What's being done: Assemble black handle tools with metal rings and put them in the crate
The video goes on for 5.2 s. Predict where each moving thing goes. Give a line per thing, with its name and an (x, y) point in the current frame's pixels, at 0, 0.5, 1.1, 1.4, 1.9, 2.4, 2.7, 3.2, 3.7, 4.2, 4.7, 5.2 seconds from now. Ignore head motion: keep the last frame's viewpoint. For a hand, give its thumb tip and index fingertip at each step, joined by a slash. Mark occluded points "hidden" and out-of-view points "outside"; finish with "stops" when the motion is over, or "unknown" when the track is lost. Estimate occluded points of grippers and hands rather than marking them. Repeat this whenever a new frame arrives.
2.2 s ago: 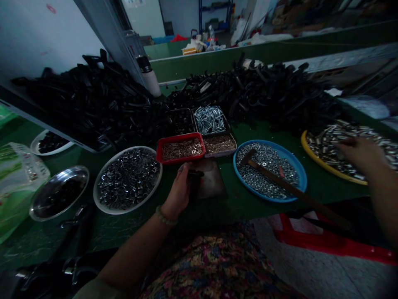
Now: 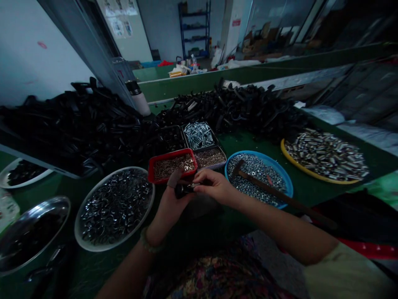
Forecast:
wooden-handled hammer: (272, 191) (272, 191) (272, 191) (272, 191) (272, 191) (272, 191) (272, 191) (272, 191) (272, 191) (272, 191) (267, 189) (250, 195)
black tool handle: (182, 191) (185, 188) (171, 192) (184, 201) (188, 207) (189, 203) (192, 201) (197, 199) stops
silver metal sleeve: (193, 186) (191, 179) (172, 181) (186, 191) (191, 201) (195, 196) (197, 193) (200, 190) stops
curved black lever: hidden hidden (229, 129) (204, 192) (200, 207) (199, 206) (193, 205) (186, 205) (186, 205) hidden hidden hidden
left hand: (191, 191)/(180, 169) (194, 187)/(196, 182) (176, 184)/(178, 180) (189, 195)/(190, 193) (192, 211)/(192, 208) (193, 205)/(193, 197) (187, 209)/(195, 198) (176, 162)/(179, 160) (176, 159)/(180, 155) (188, 191)/(192, 182) (187, 190)/(191, 170) (194, 195)/(196, 191)
right hand: (197, 188)/(199, 183) (202, 152)/(197, 151) (221, 128)/(221, 130) (203, 181)/(201, 191) (191, 197)/(201, 208) (195, 185)/(195, 199) (186, 164)/(188, 163) (189, 165)/(188, 165) (203, 181)/(204, 182) (214, 190)/(209, 179) (248, 182)/(250, 177) (238, 187)/(231, 179)

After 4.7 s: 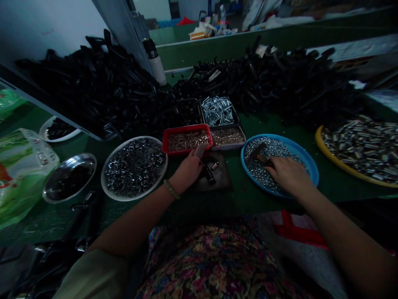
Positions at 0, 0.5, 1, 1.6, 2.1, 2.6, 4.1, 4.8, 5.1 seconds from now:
wooden-handled hammer: (287, 176) (269, 179) (237, 179) (292, 181) hidden hidden hidden (296, 181) (296, 181)
black tool handle: (208, 174) (208, 176) (208, 176) (206, 168) (202, 166) (202, 166) (206, 165) (201, 168) (202, 168)
silver metal sleeve: (215, 166) (215, 167) (214, 167) (219, 160) (207, 159) hidden hidden (208, 162) (208, 163)
left hand: (200, 164)/(206, 145) (206, 170)/(209, 167) (200, 178)/(201, 160) (204, 171)/(211, 164) (211, 147)/(209, 146) (224, 130)/(225, 132) (205, 167)/(207, 164) (204, 181)/(208, 172) (204, 181)/(208, 172)
right hand: (266, 166)/(269, 162) (255, 168)/(248, 161) (224, 171)/(217, 162) (262, 157)/(263, 150) (229, 135)/(229, 134) (231, 134)/(229, 133) (231, 134)/(229, 133) (211, 158)/(211, 159) (212, 159)/(211, 160)

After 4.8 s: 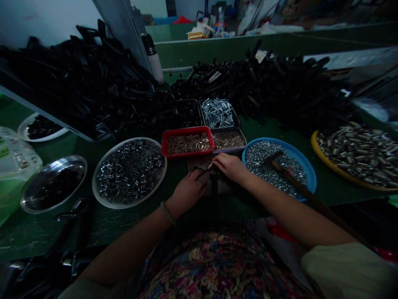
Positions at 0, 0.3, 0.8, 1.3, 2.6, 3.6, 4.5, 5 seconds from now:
wooden-handled hammer: (302, 188) (302, 188) (302, 188) (302, 188) (237, 193) (270, 186) (240, 197) hidden
black tool handle: (204, 173) (205, 173) (205, 175) (204, 175) (200, 179) (210, 174) (202, 179) (196, 181)
left hand: (206, 186)/(210, 176) (206, 186)/(210, 176) (206, 187)/(210, 176) (206, 188)/(209, 175) (192, 152)/(193, 143) (211, 175)/(211, 174) (197, 199)/(202, 186) (96, 177)/(99, 170)
right hand: (213, 162)/(212, 163) (214, 163)/(213, 164) (215, 163)/(214, 164) (250, 164)/(249, 152) (233, 183)/(225, 167) (258, 177)/(253, 164) (231, 190)/(224, 173) unknown

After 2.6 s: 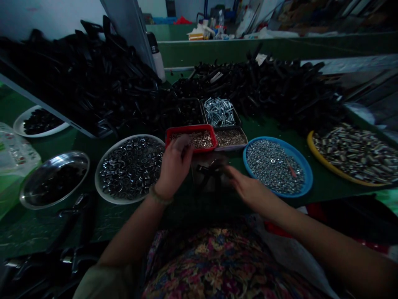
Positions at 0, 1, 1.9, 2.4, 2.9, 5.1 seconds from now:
wooden-handled hammer: (244, 186) (266, 181) (243, 189) hidden hidden hidden
black tool handle: (206, 175) (214, 171) (207, 176) (200, 178) (203, 179) (65, 223)
curved black lever: hidden (222, 181) (220, 186) (216, 185) (215, 182) (76, 229)
left hand: (199, 149)/(199, 141) (215, 173)/(215, 171) (202, 195)/(206, 183) (102, 173)/(105, 166) unknown
right hand: (238, 178)/(229, 164) (261, 173)/(256, 161) (236, 186)/(229, 170) unknown

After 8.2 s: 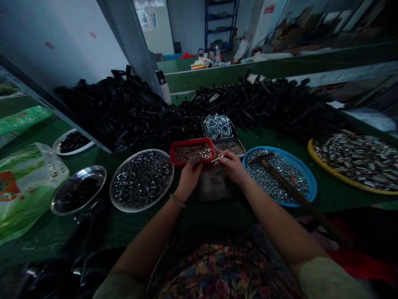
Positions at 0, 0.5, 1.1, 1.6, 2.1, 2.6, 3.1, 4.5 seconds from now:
long silver bolt: (217, 159) (266, 158) hidden hidden (196, 193) (193, 184) (198, 191) (230, 184)
small black plastic fitting: (197, 164) (204, 171) (215, 181) (196, 187) (193, 199) (199, 192) hidden (239, 193)
left hand: (201, 163)/(202, 158) (240, 167)/(244, 166) (222, 193)/(217, 180) (199, 196)/(195, 184) (193, 200)/(194, 192) (150, 174)/(153, 172) (189, 180)/(184, 172) (228, 179)/(226, 175)
right hand: (219, 157)/(220, 157) (272, 160)/(275, 159) (219, 191)/(215, 190) (202, 198)/(195, 189) (197, 188)/(197, 189) (199, 190)/(197, 185) (209, 203)/(199, 198) (242, 196)/(233, 190)

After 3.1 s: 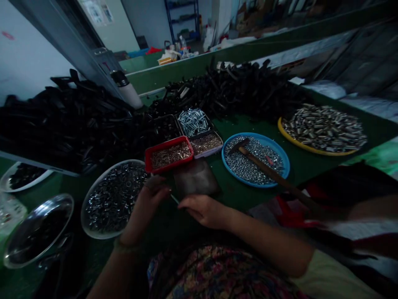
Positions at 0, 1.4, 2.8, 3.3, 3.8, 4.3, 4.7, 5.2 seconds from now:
long silver bolt: (175, 199) (206, 183) (194, 179) (193, 185) (199, 202) (195, 186) (192, 181) (201, 168)
small black plastic fitting: hidden (216, 191) (201, 183) (200, 190) (203, 189) (206, 188) (202, 185) (209, 173)
left hand: (165, 188)/(161, 180) (203, 179)/(203, 174) (190, 177)/(192, 173) (193, 181)/(190, 181) (190, 202)/(195, 194) (182, 197)/(191, 193) (176, 176)/(183, 164) (150, 129)/(151, 121)
right hand: (189, 209)/(176, 207) (220, 193)/(210, 189) (200, 181)/(200, 177) (201, 192)/(196, 188) unknown

